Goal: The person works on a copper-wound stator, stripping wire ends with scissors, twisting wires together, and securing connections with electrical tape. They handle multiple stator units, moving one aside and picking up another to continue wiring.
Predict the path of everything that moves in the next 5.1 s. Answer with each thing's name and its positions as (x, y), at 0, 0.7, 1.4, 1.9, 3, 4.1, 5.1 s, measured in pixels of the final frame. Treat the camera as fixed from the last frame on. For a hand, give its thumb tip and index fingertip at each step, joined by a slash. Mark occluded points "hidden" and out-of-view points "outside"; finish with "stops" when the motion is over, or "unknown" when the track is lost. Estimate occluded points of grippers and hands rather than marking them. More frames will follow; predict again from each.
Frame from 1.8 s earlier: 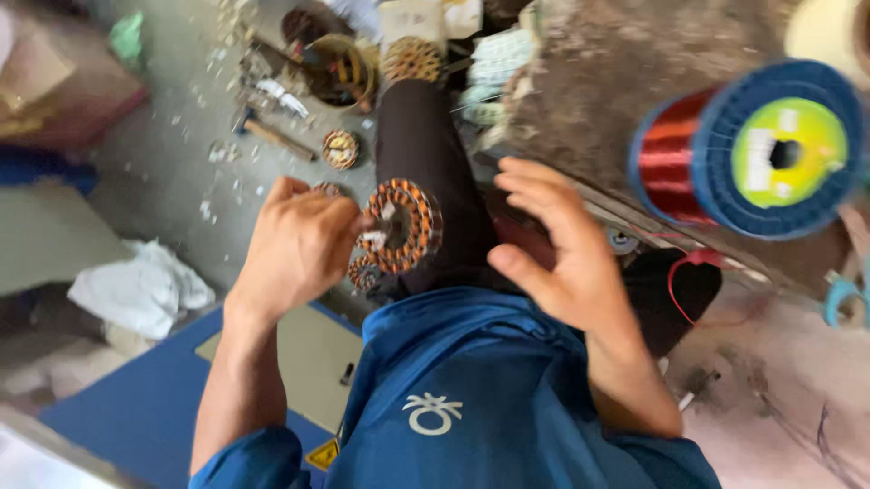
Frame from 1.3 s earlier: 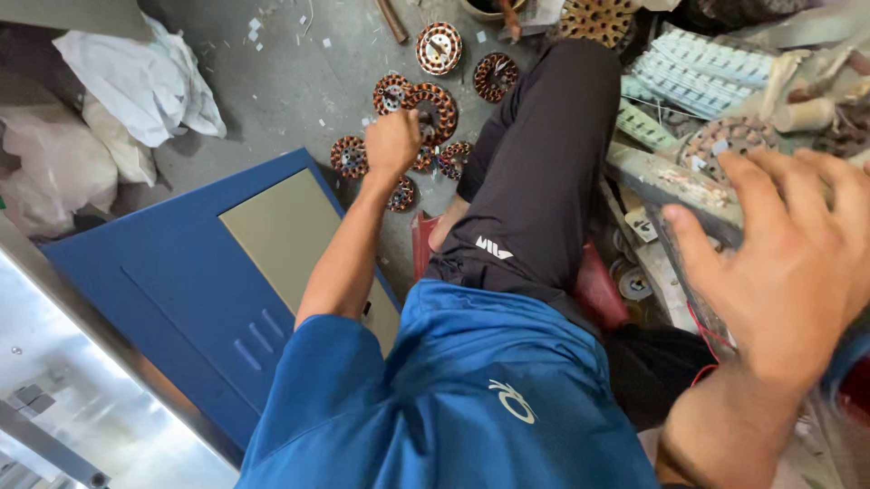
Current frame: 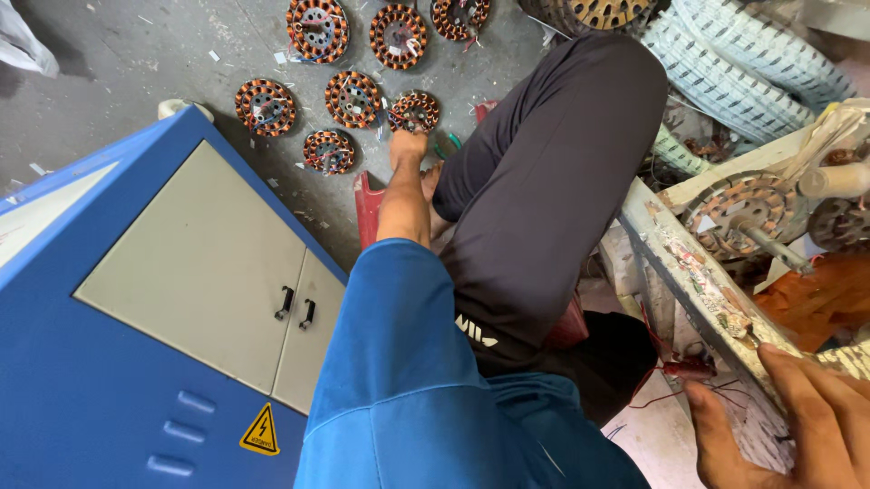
copper-wound stator with red and blue leads: (413, 113) (460, 144) outside outside outside outside outside
left hand: (425, 118)/(407, 130) (467, 159)/(455, 176) outside unknown
right hand: (706, 389)/(774, 366) (792, 450)/outside outside outside outside outside unknown

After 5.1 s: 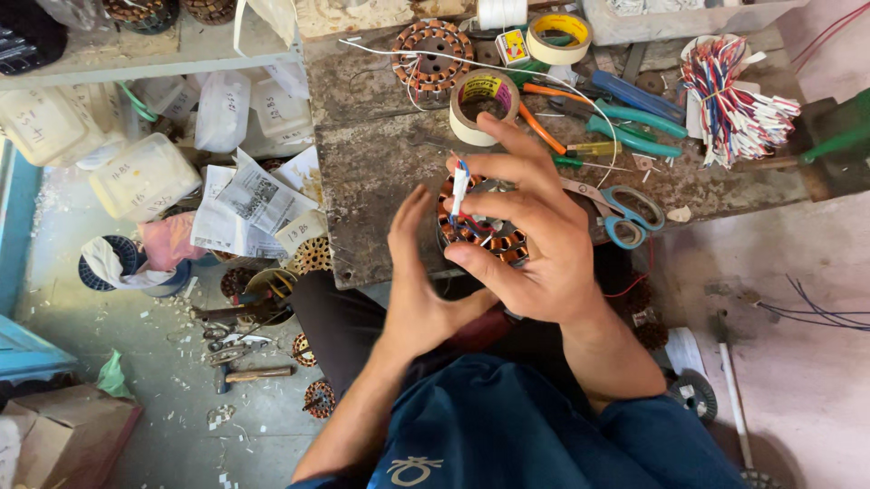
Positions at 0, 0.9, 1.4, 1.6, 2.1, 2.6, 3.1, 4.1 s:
copper-wound stator with red and blue leads: (485, 221) (500, 206) (499, 208) (491, 212) (490, 203) (484, 221) (502, 210) (473, 185)
left hand: (494, 281)/(422, 194) (504, 242)/(494, 234) (506, 264)/(466, 231) (503, 268)/(486, 232) (506, 253)/(497, 228) (504, 238)/(500, 218) (452, 216)/(445, 158) (443, 222)/(424, 196)
right hand: (448, 248)/(462, 205) (495, 254)/(522, 231) (495, 241)/(527, 227) (474, 245)/(507, 223) (462, 222)/(496, 200) (442, 213)/(474, 188) (571, 246)/(593, 157) (529, 218)/(527, 157)

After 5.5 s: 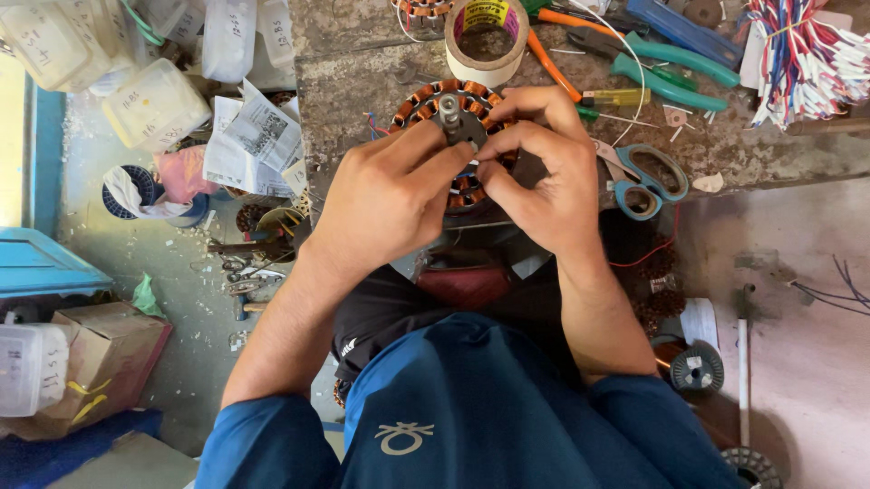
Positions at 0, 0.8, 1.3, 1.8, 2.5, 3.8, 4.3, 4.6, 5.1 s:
copper-wound stator with red and blue leads: (453, 140) (447, 143) (447, 144) (439, 146) (435, 153) (433, 154) (431, 152) (426, 159) (426, 158)
left hand: (442, 181)/(464, 150) (447, 174)/(461, 159) (446, 180)/(466, 162) (439, 181)/(435, 168) (422, 188)/(439, 161) (444, 183)/(445, 173) (438, 196)/(438, 179) (419, 201)/(417, 190) (429, 203)/(433, 190)
right hand: (485, 170)/(487, 155) (478, 171)/(487, 158) (486, 168)/(498, 147) (489, 181)/(494, 166) (474, 183)/(476, 172) (469, 180)/(471, 167) (463, 202)/(469, 193) stops

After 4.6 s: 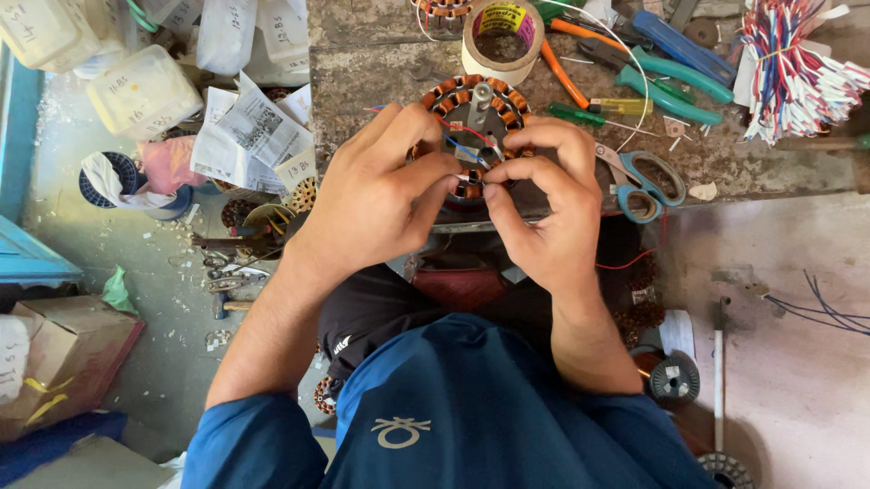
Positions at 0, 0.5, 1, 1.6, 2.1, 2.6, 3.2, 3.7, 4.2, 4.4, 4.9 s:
left hand: (449, 186)/(451, 173) (459, 188)/(466, 174) (454, 189)/(470, 175) (463, 203)/(484, 174) (477, 147)/(449, 137) (483, 136)/(441, 100) (448, 103)/(432, 74) (468, 117)/(485, 54) (498, 106)/(499, 80) (502, 99)/(517, 74) (507, 124)/(499, 104)
right hand: (489, 189)/(497, 177) (488, 185)/(496, 175) (489, 187)/(495, 175) (523, 167)/(540, 149) (508, 139)/(525, 111) (509, 128)/(524, 116) (517, 135)/(529, 121) (498, 119)/(516, 101) (520, 103)/(544, 92) (519, 98)/(543, 86) (527, 111)/(542, 101)

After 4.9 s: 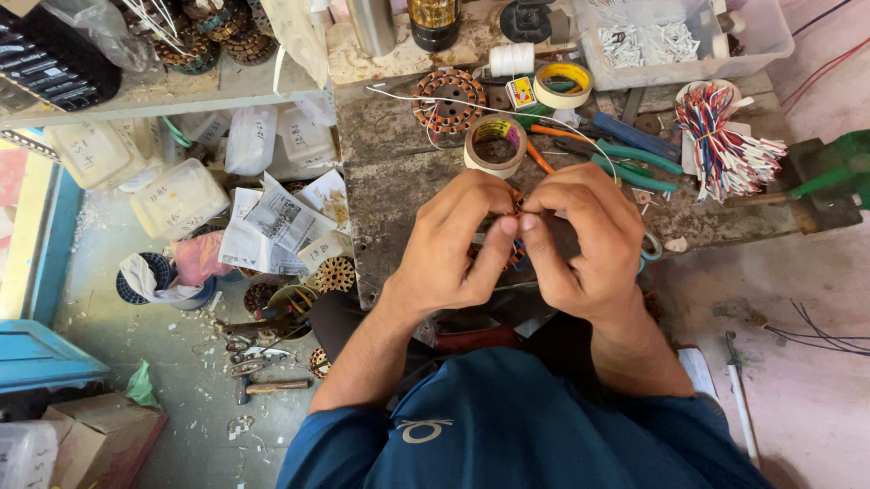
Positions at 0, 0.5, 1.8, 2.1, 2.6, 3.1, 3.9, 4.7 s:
copper-wound stator with red and blue leads: (500, 234) (497, 232) (490, 226) (493, 229) (491, 226) (491, 224) (516, 218) (505, 220)
left hand: (513, 219)/(507, 208) (532, 229)/(522, 218) (572, 265)/(575, 251) (562, 257)/(559, 247) (553, 259)/(555, 248) (549, 266)/(547, 253) (564, 274)/(566, 263) (539, 235)/(544, 216)
right hand: (526, 210)/(536, 204) (546, 217)/(530, 199) (588, 256)/(593, 253) (584, 249)/(594, 249) (574, 254)/(580, 249) (573, 265)/(566, 254) (574, 280)/(585, 268) (574, 222)/(574, 203)

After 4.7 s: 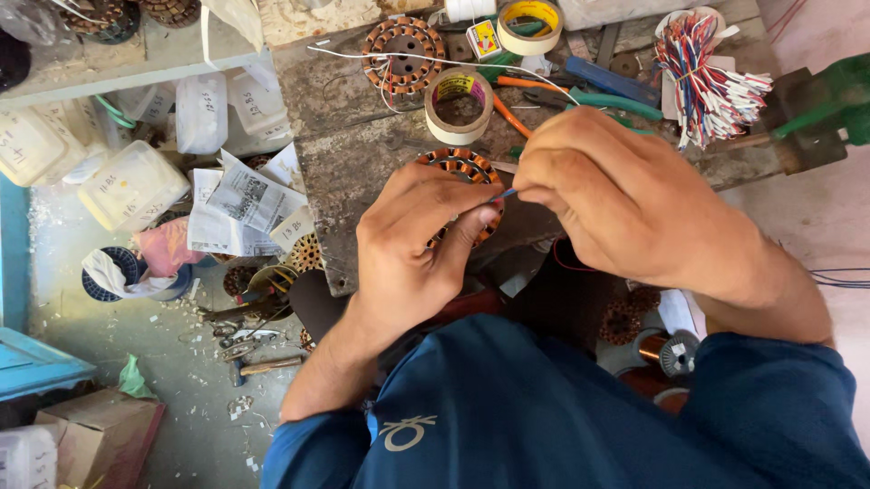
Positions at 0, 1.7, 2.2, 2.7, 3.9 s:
copper-wound stator with red and blue leads: (453, 198) (480, 167) (473, 176) (453, 192) (438, 196)
left hand: (494, 211)/(496, 191) (462, 231)/(469, 222) (465, 237)/(473, 227) (469, 224)/(473, 208) (475, 231)/(474, 215)

